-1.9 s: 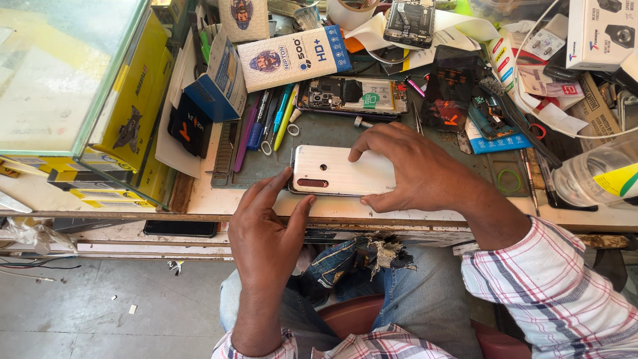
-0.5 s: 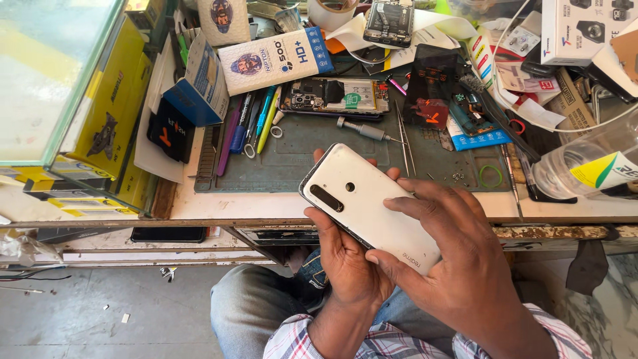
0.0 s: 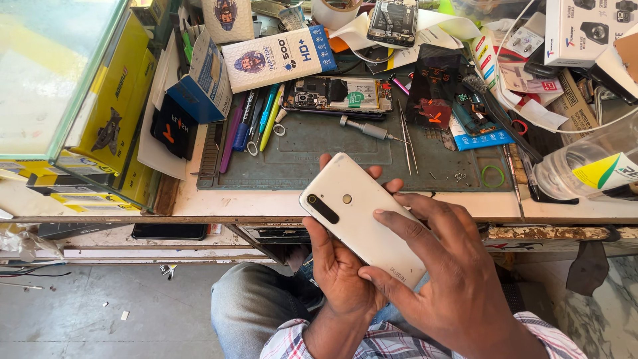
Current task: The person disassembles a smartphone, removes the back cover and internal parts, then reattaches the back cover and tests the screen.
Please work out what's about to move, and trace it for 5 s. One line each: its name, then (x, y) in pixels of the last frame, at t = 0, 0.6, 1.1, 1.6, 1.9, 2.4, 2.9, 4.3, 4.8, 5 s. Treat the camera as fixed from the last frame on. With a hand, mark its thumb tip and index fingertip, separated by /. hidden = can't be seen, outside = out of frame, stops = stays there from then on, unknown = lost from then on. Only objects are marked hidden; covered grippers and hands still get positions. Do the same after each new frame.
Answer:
white Realme smartphone: (365, 221) (361, 230) (360, 231) (355, 194) (375, 153) (389, 142) (386, 153) (395, 156) (385, 162) (390, 169)
left hand: (301, 217)/(327, 161) (300, 221)/(330, 165) (295, 213)/(330, 162) (309, 181)/(309, 139) (305, 154)/(316, 115) (372, 155)/(339, 118) (398, 166)/(346, 123) (426, 172)/(345, 123) (400, 181)/(358, 128) (410, 189)/(361, 128)
right hand: (368, 275)/(382, 210) (363, 301)/(375, 228) (399, 305)/(405, 252) (378, 262)/(381, 206) (430, 189)/(406, 166) (454, 170)/(409, 151) (440, 199)/(421, 165) (453, 206)/(433, 166) (411, 211)/(411, 163) (392, 176)/(383, 136)

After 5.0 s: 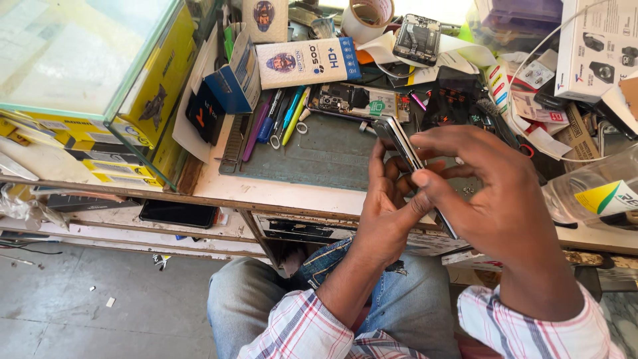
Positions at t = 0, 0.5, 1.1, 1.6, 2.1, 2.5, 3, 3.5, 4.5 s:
left hand: (435, 194)/(391, 133) (439, 193)/(390, 129) (427, 196)/(396, 132) (433, 196)/(387, 131) (439, 191)/(379, 131) (442, 192)/(378, 131) (444, 190)/(381, 130) (444, 191)/(378, 130) (442, 183)/(381, 125)
right hand: (422, 177)/(419, 138) (424, 166)/(422, 134) (438, 174)/(414, 149) (432, 174)/(415, 161) (430, 175)/(422, 155) (427, 172)/(421, 152) (429, 169)/(426, 154) (433, 168)/(430, 153) (438, 159)/(433, 146)

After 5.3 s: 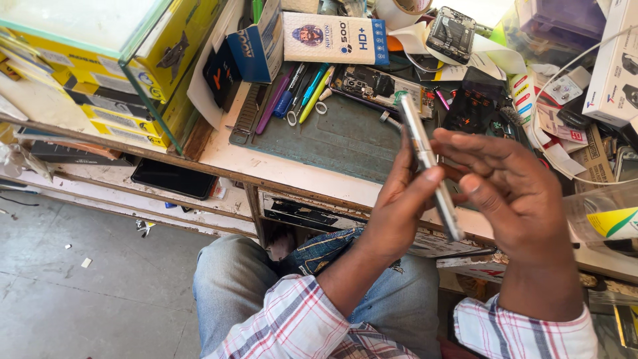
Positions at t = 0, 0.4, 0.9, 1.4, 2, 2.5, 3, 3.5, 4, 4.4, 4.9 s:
white Realme smartphone: (430, 167) (403, 178) (358, 231) (343, 256) (237, 310) (237, 323) (280, 285) (410, 180) (433, 151) (423, 158) (421, 157)
black smartphone in dark case: (173, 179) (173, 179) (173, 179) (173, 179) (173, 179) (150, 184) (169, 194) (423, 317) (572, 230) (537, 253) (512, 247)
left hand: (432, 174)/(417, 128) (368, 165)/(426, 138) (312, 221)/(384, 205) (290, 249)/(362, 235) (188, 317)/(263, 266) (180, 329)/(249, 270) (222, 279)/(312, 247) (370, 153)/(443, 184) (402, 131)/(466, 150) (393, 139)/(450, 154) (389, 140)/(449, 153)
right hand: (468, 179)/(461, 140) (408, 257)/(409, 225) (372, 333)/(370, 283) (352, 351)/(343, 253) (272, 256)/(271, 264) (245, 237)/(251, 224) (262, 246)/(267, 208) outside/(413, 292) (575, 280)/(522, 222) (562, 268)/(489, 229) (538, 265)/(467, 235)

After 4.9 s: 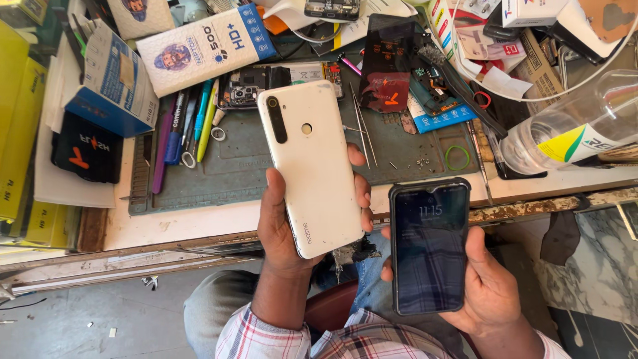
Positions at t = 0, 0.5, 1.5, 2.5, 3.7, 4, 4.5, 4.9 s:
white Realme smartphone: (311, 170) (312, 171) (304, 170) (299, 170) (285, 175) (286, 171) (291, 170) (292, 170)
black smartphone in dark case: (430, 246) (429, 246) (420, 270) (405, 322) (406, 290) (410, 283) (410, 269) (408, 260)
left hand: (263, 169)/(344, 148) (264, 172)/(343, 146) (253, 173)/(330, 141) (249, 175)/(324, 140) (231, 185)/(301, 136) (235, 181)/(301, 133) (241, 178)/(307, 136) (242, 179)/(309, 136)
right hand: (483, 227)/(408, 215) (480, 225)/(408, 212) (479, 240)/(404, 234) (453, 336)/(401, 289) (447, 323)/(409, 264) (442, 308)/(410, 257) (438, 294)/(414, 242) (413, 324)/(409, 241)

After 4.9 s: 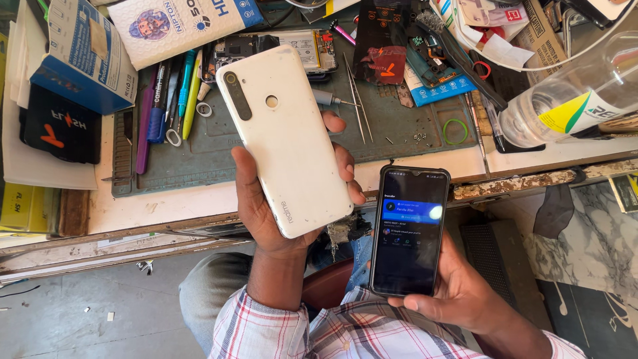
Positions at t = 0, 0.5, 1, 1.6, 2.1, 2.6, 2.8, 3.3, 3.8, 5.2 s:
white Realme smartphone: (285, 142) (286, 143) (286, 141) (286, 142) (292, 141) (293, 144) (296, 143) (304, 146) (302, 142) (331, 95)
black smartphone in dark case: (409, 232) (406, 237) (409, 236) (416, 237) (422, 263) (419, 271) (418, 265) (419, 260) stops
left hand: (231, 151)/(303, 104) (233, 151)/(306, 105) (233, 150)/(307, 106) (234, 150)/(306, 106) (235, 146)/(314, 107) (238, 144)/(309, 98) (241, 144)/(316, 108) (247, 147)/(333, 111) (250, 140)/(322, 95) (346, 148)/(289, 78)
right hand: (413, 298)/(408, 217) (429, 258)/(408, 219) (429, 260)/(410, 222) (434, 246)/(411, 236) (478, 264)/(407, 243) (433, 269)/(413, 256) (433, 256)/(407, 258) (435, 242)/(419, 239) (432, 230)/(410, 244) (434, 232)/(406, 244)

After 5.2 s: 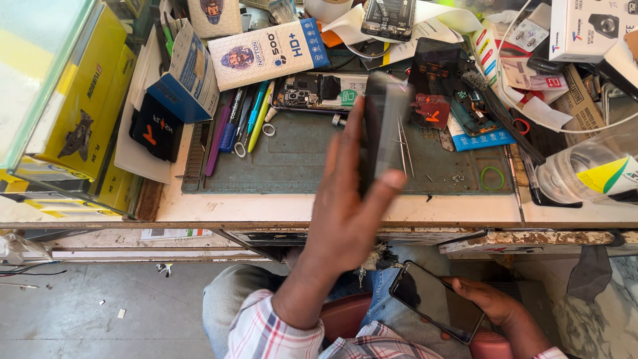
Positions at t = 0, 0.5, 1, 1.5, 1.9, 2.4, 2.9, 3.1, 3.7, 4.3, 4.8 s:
white Realme smartphone: (384, 135) (386, 134) (351, 129) (344, 152) (345, 152) (339, 165) stops
left hand: (392, 180)/(349, 116) (394, 170)/(323, 85) (368, 163)/(303, 98) (364, 175)/(310, 119) (370, 177)/(312, 120) (373, 222)/(309, 139) (374, 227)/(314, 162) (375, 229)/(326, 170) (371, 221)/(317, 168) (375, 229)/(326, 179) (375, 240)/(327, 183)

